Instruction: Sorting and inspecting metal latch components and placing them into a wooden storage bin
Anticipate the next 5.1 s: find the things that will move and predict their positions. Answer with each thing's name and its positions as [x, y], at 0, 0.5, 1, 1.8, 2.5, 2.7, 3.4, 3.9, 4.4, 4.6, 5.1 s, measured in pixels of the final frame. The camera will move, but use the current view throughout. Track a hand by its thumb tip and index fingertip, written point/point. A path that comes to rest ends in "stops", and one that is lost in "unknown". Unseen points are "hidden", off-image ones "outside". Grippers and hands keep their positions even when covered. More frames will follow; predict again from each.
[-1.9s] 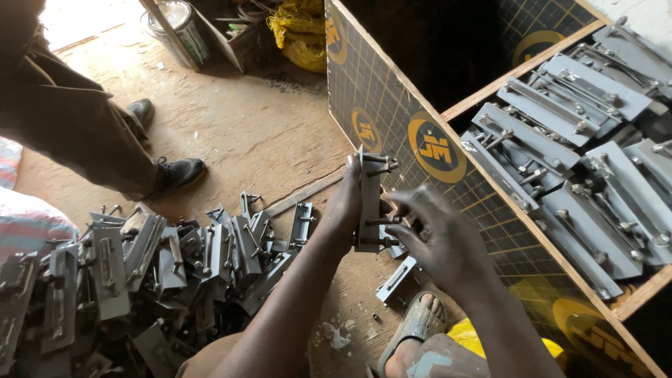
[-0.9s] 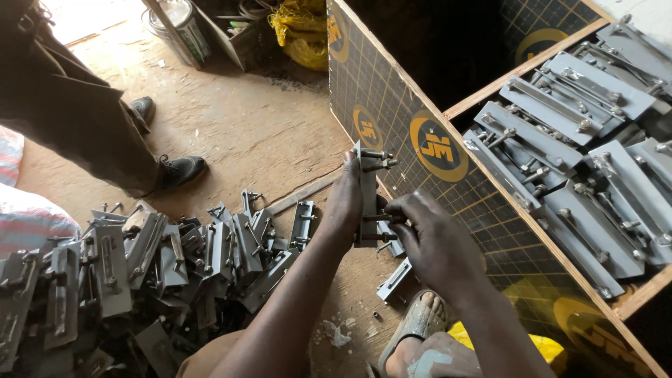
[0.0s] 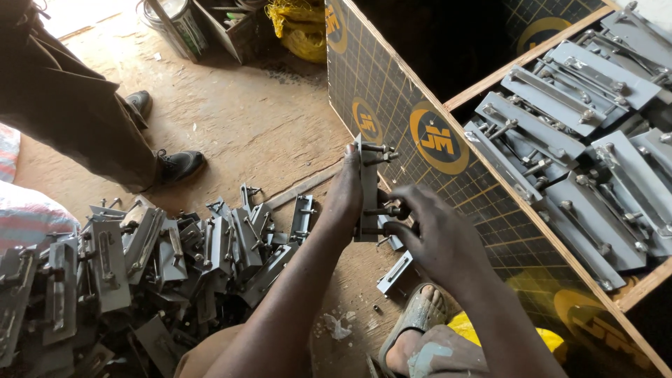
grey metal latch bracket with bolts: [369, 191] [372, 192] [372, 193] [372, 195] [374, 195] [374, 197] [373, 195] [374, 196] [383, 201] [393, 209] [400, 211]
left hand: [354, 142]/[386, 178] [357, 144]/[382, 179] [354, 143]/[387, 184] [355, 148]/[385, 187] [356, 148]/[384, 189] [357, 147]/[384, 189] [354, 148]/[389, 191] [359, 148]/[386, 189] [377, 151]/[395, 196] [402, 166]/[406, 205] [408, 168]/[411, 204]
right hand: [389, 222]/[392, 208] [384, 220]/[400, 213] [393, 226]/[395, 209] [395, 227]/[398, 199] [394, 234]/[392, 206] [384, 228]/[399, 206] [390, 229]/[397, 211] [401, 229]/[396, 203] [414, 201]/[425, 185] [419, 202]/[427, 188] [458, 186]/[441, 179]

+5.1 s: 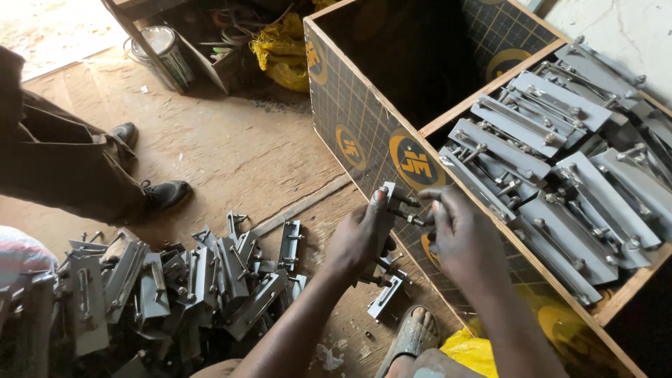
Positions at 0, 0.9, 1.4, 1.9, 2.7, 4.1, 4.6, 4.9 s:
grey metal latch bracket with bolts: [382, 233] [391, 238] [392, 236] [347, 219] [367, 215] outside outside outside
left hand: [386, 192]/[394, 226] [403, 196]/[410, 233] [398, 194]/[407, 236] [316, 182]/[355, 197] [364, 183]/[375, 212] outside outside outside
right hand: [436, 207]/[420, 201] [433, 231]/[427, 212] [430, 201]/[427, 227] [362, 244]/[364, 219] [383, 252]/[394, 243] [334, 283]/[336, 266] [335, 282]/[338, 266] [329, 285]/[331, 262]

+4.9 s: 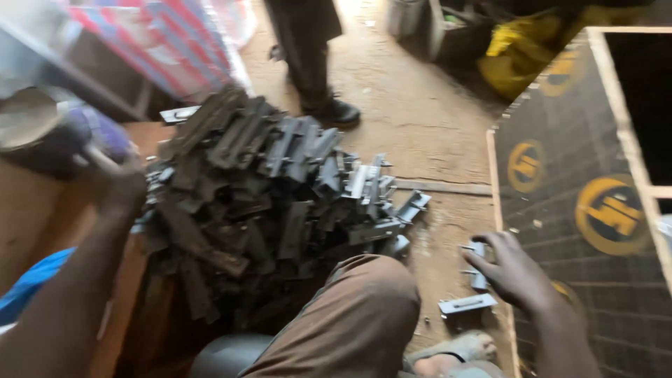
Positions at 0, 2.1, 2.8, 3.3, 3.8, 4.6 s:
grey metal latch bracket with bolts: [467, 307] hidden [463, 296] [552, 223] [516, 203] [514, 207]
left hand: [128, 147]/[96, 147] [577, 183]/[563, 202] [580, 189]/[560, 201] [612, 179]/[590, 216] [514, 141]/[532, 179] [509, 154]/[540, 190]

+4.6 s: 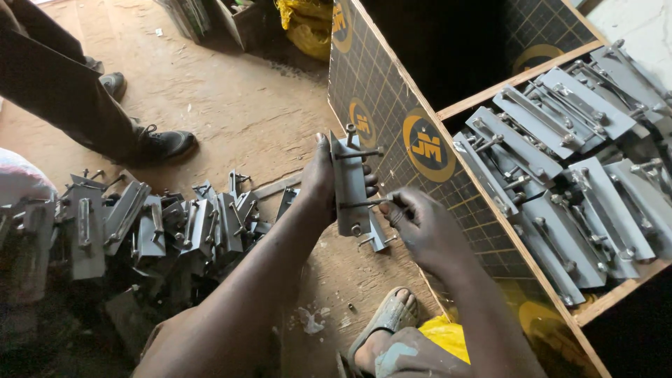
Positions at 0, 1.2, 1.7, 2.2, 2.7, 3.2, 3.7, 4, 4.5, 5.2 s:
right hand: [381, 207]/[383, 202] [381, 194]/[384, 202] [379, 198]/[383, 209] [377, 202]/[380, 209] [373, 204]/[378, 203] [377, 201]/[379, 212] [372, 211]/[378, 209] [366, 212]/[375, 201] [380, 204]/[382, 206] [368, 210]/[374, 197]

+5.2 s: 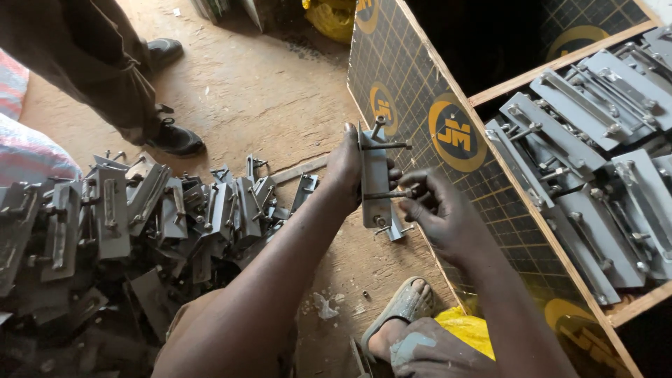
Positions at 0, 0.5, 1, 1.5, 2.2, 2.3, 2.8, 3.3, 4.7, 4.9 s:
grey metal latch bracket with bolts: [375, 178] [374, 180] [376, 182] [389, 207] [391, 209] [391, 210] [391, 206] stops
left hand: [344, 126]/[380, 145] [346, 126]/[379, 147] [350, 127]/[384, 147] [390, 140]/[410, 175] [404, 142]/[411, 174] [400, 142]/[411, 176] [413, 137]/[419, 174] [412, 134]/[421, 170] [403, 141]/[409, 172] [403, 140]/[408, 172]
right hand: [395, 197]/[400, 185] [404, 193]/[403, 197] [407, 188]/[403, 209] [430, 179]/[430, 205] [433, 184]/[432, 200] [436, 178]/[435, 203] [427, 196]/[431, 192] [427, 183]/[426, 202] [422, 189]/[424, 197] [420, 202]/[423, 190]

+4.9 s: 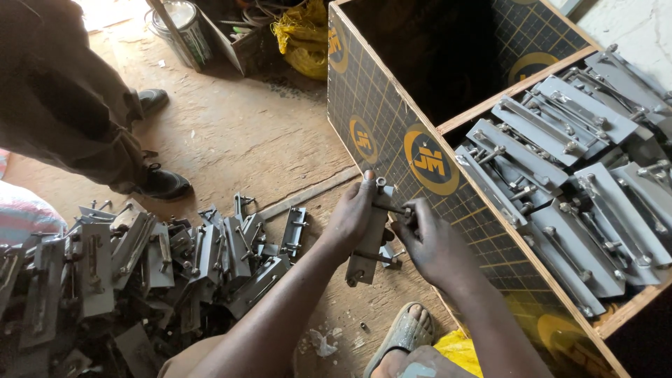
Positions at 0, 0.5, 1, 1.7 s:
right hand: [402, 229]/[404, 216] [403, 215]/[408, 220] [407, 215]/[407, 215] [403, 208]/[409, 219]

